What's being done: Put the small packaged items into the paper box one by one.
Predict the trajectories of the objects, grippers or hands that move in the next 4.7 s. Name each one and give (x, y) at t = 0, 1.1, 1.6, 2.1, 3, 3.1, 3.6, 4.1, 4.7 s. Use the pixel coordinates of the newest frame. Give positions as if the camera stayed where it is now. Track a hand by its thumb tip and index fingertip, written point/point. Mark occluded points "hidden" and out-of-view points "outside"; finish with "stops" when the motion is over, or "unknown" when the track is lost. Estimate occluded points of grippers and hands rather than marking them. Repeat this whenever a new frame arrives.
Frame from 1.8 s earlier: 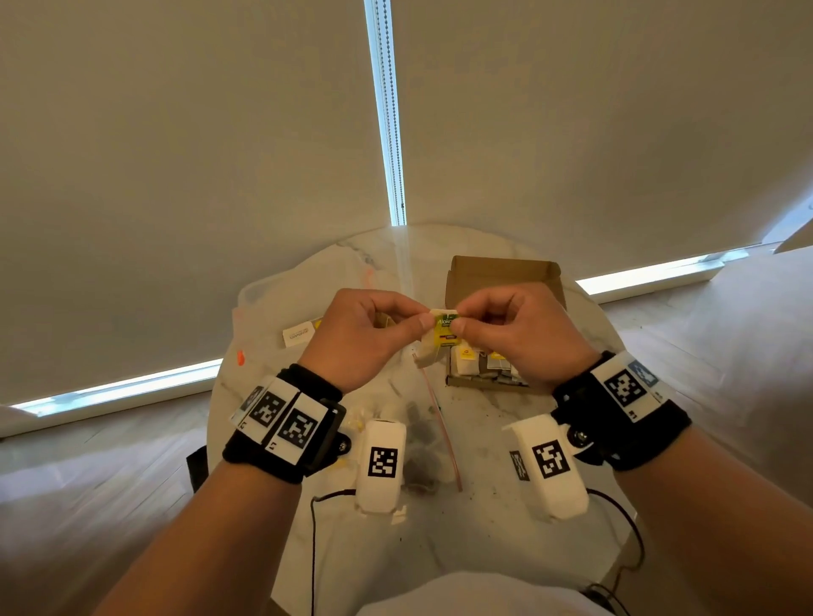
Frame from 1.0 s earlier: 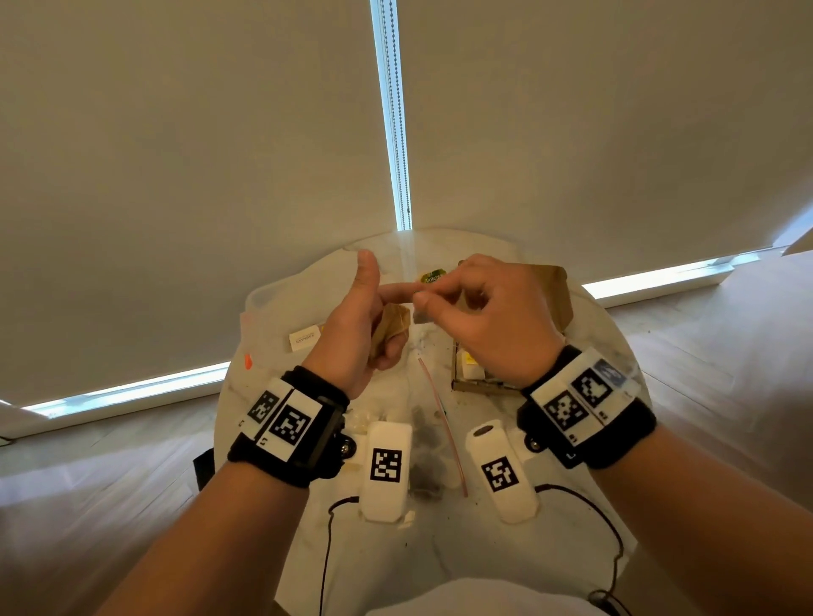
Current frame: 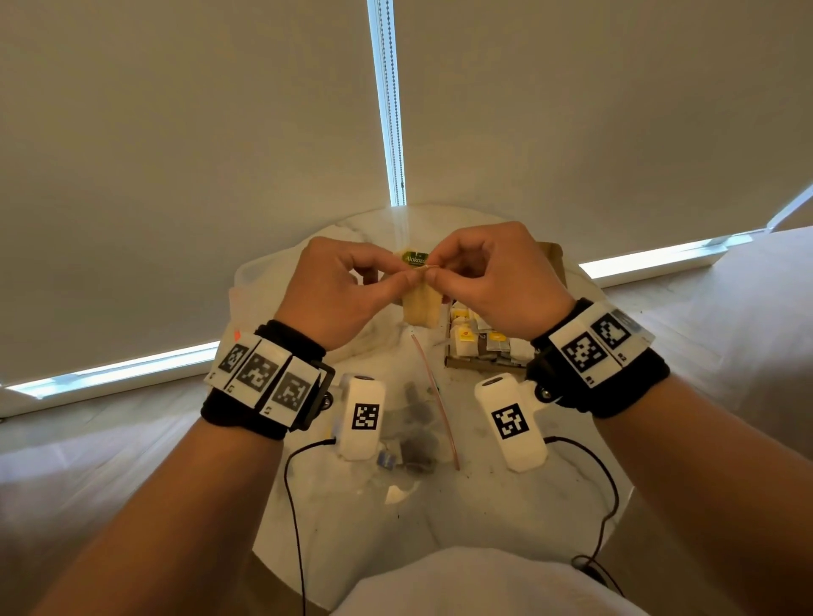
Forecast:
tan tea bag with white tag: (422, 300) (436, 272) (441, 272) (440, 302) (434, 310) (434, 307) (435, 290) (517, 266) (483, 331)
left hand: (414, 271)/(416, 268) (420, 250)/(423, 246) (424, 250)/(428, 246) (427, 280)/(429, 277) (424, 287)/(428, 280) (428, 286)/(430, 279) (436, 283)/(437, 275) (424, 272)/(432, 261) (379, 304)/(386, 295)
right hand: (427, 271)/(425, 267) (434, 350)/(424, 350) (445, 356)/(437, 347) (458, 251)/(459, 237) (452, 290)/(450, 282) (451, 288)/(451, 285) (453, 276)/(456, 233) (536, 257)/(537, 251) (489, 318)/(491, 318)

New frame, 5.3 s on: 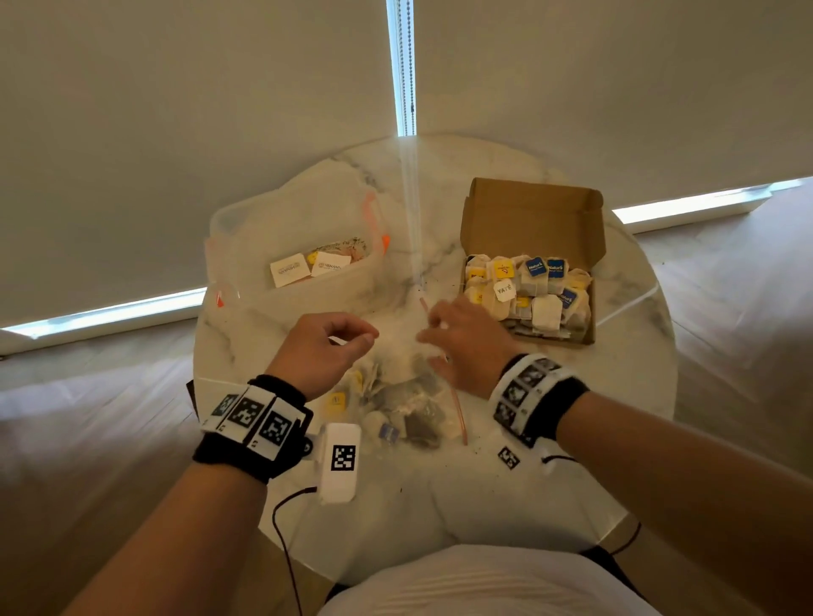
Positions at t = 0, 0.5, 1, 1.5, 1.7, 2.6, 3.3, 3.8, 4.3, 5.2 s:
white tea bag with green and red tag: hidden hidden (441, 305) (452, 275) (442, 266) (467, 269) (461, 342) (460, 329) (513, 269) (574, 297)
left hand: (370, 335)/(379, 335) (373, 334)/(381, 335) (441, 321)/(440, 303) (436, 270)/(444, 262) (420, 250)/(428, 246) (446, 261)/(456, 260) (444, 320)/(455, 321) (443, 306)/(455, 306) (481, 270)/(488, 263) (410, 306)/(411, 302)
right hand: (431, 360)/(423, 339) (416, 370)/(408, 356) (435, 321)/(445, 310) (444, 294)/(450, 279) (449, 324)/(436, 317) (461, 349)/(452, 341) (463, 269)/(459, 260) (475, 320)/(468, 284) (526, 264)/(529, 253) (571, 294)/(585, 285)

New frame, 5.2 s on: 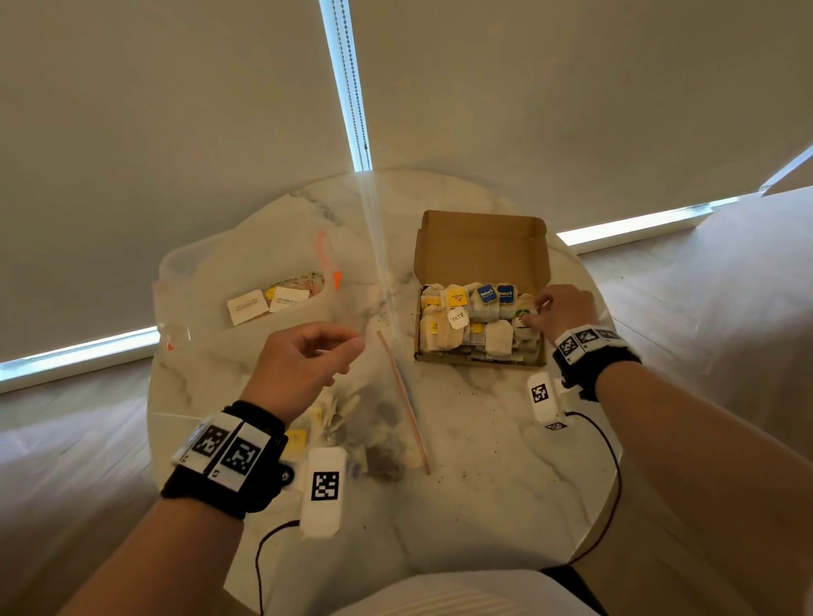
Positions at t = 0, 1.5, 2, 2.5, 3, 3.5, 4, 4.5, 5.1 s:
clear zip bag: (361, 415) (347, 434) (349, 463) (356, 451) (360, 439) (368, 435) (365, 427) stops
bunch of tea bags: (371, 434) (357, 446) (363, 441) (368, 437) (373, 433) (421, 389) (348, 399) (347, 419) (336, 423)
tea bag with yellow tag: hidden hidden hidden hidden hidden hidden hidden (368, 408) (371, 387)
left hand: (356, 342)/(357, 338) (250, 413)/(252, 410) (390, 417)/(393, 422) (356, 412)/(364, 406) (347, 405)/(350, 399) (372, 409)/(370, 397) (344, 339)/(386, 353) (349, 370)/(385, 379) (347, 397)/(359, 376)
right hand: (522, 318)/(535, 308) (429, 427)/(425, 415) (386, 443)/(372, 442) (369, 430)/(353, 414) (360, 423)/(360, 415) (421, 391)/(405, 356) (356, 399)/(345, 344) (346, 410)/(355, 371) (387, 356)/(379, 345)

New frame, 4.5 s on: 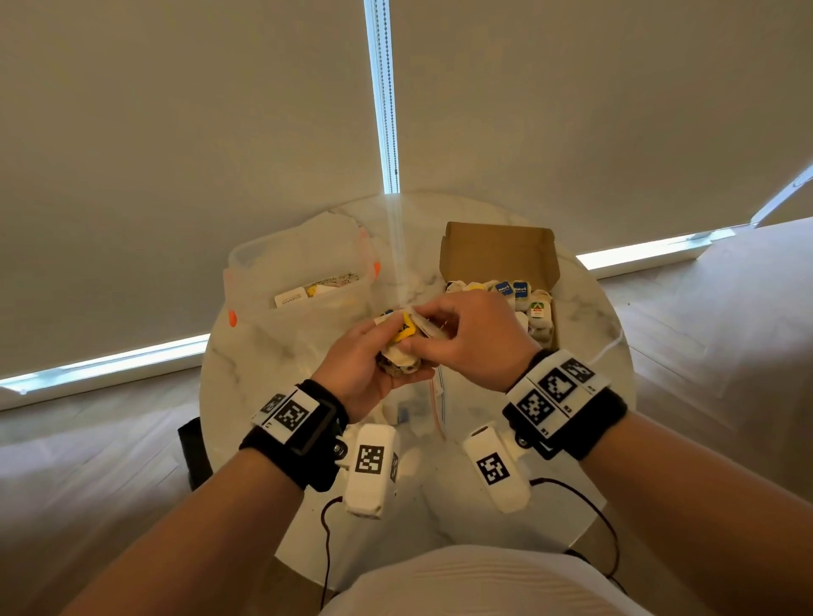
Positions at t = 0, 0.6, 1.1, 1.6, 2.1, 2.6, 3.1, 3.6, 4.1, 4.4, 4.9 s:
bunch of tea bags: (403, 343) (395, 348) (394, 347) (389, 341) (383, 326) (381, 319) (393, 320) (392, 319) (394, 320) (394, 320) (408, 324)
tea bag with yellow tag: (423, 326) (423, 315) (415, 323) (413, 319) (441, 295) (493, 296) (495, 310) stops
left hand: (401, 313)/(428, 324) (400, 333)/(407, 322) (408, 337)/(406, 324) (416, 333)/(411, 319) (409, 316)/(401, 311) (401, 308)/(395, 303) (412, 311)/(408, 308) (389, 286)/(407, 296) (393, 292)/(411, 296) (395, 292)/(412, 297) (409, 297)/(420, 296)
right hand: (401, 338)/(405, 316) (431, 304)/(425, 296) (431, 315)/(423, 307) (418, 328)/(422, 314) (445, 303)/(455, 292) (494, 293)/(494, 284) (499, 304)/(496, 306) (405, 307)/(414, 287) (409, 315)/(403, 312) (407, 310)/(403, 300) (422, 309)/(420, 302)

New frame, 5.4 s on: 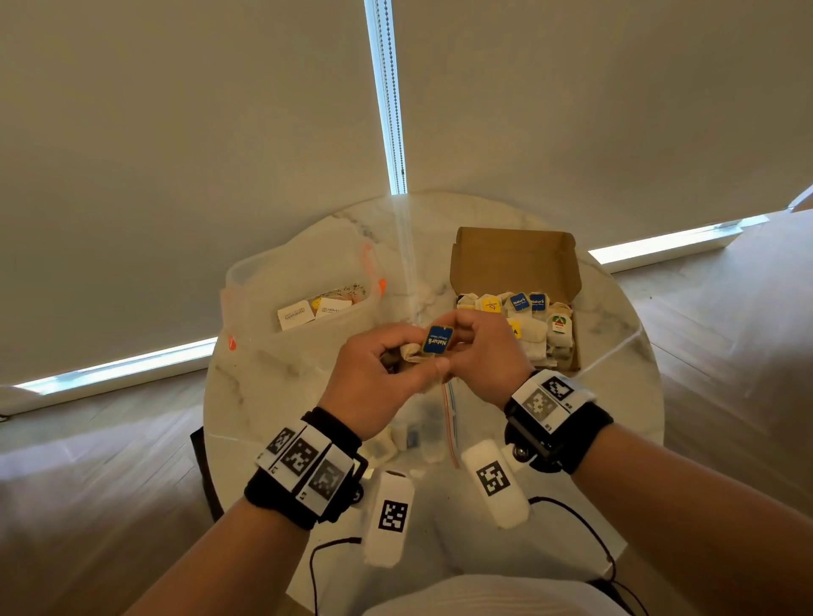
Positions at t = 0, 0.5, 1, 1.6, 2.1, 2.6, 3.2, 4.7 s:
bunch of tea bags: (401, 356) (363, 354) (379, 335) (363, 320) (374, 308) (363, 286) (375, 301) (383, 317)
tea bag with blue tag: (438, 349) (440, 361) (436, 326) (421, 328) (428, 322) (415, 285) (423, 311) (433, 319)
left hand: (444, 362)/(444, 339) (404, 349)/(401, 346) (419, 337)/(420, 332) (408, 316)/(410, 310) (418, 301)/(420, 298) (403, 272)/(403, 267) (412, 290)/(415, 288) (426, 305)/(428, 297)
right hand: (427, 358)/(430, 337) (434, 343)/(426, 324) (431, 330)/(425, 304) (443, 367)/(432, 357) (433, 351)/(428, 347) (437, 400)/(415, 389) (431, 337)/(417, 330) (451, 289)/(460, 325)

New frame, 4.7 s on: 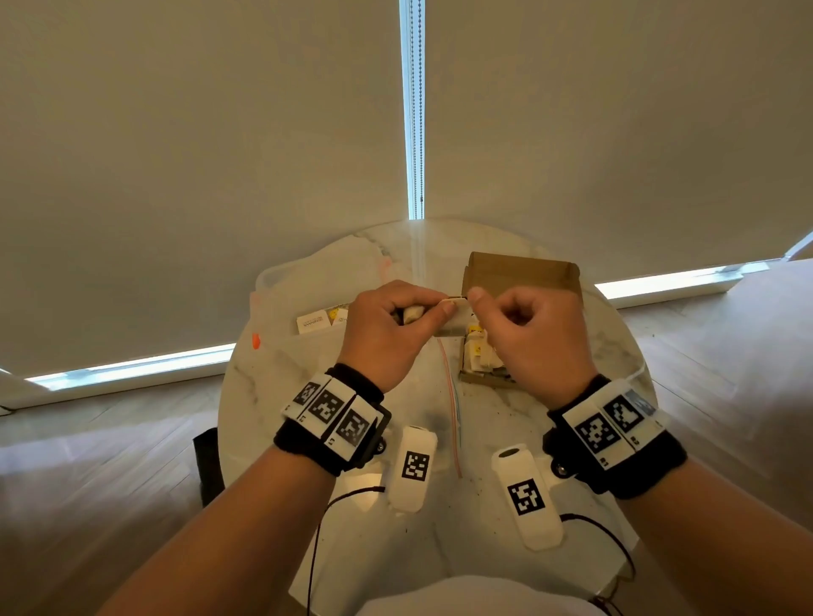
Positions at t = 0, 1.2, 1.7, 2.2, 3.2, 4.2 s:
bunch of tea bags: (410, 314) (408, 349) (401, 348) (403, 328) (410, 331) (412, 340)
tea bag with blue tag: (455, 318) (441, 355) (444, 355) (447, 363) (531, 301) (552, 352)
left hand: (448, 305)/(451, 299) (436, 311)/(438, 316) (426, 320)/(441, 318) (440, 332)/(445, 332) (441, 323)/(440, 320) (424, 316)/(439, 322)
right hand: (473, 290)/(478, 324) (454, 366)/(452, 364) (459, 339)/(454, 342) (454, 352)/(449, 348) (537, 295)/(538, 290) (548, 342)/(547, 350)

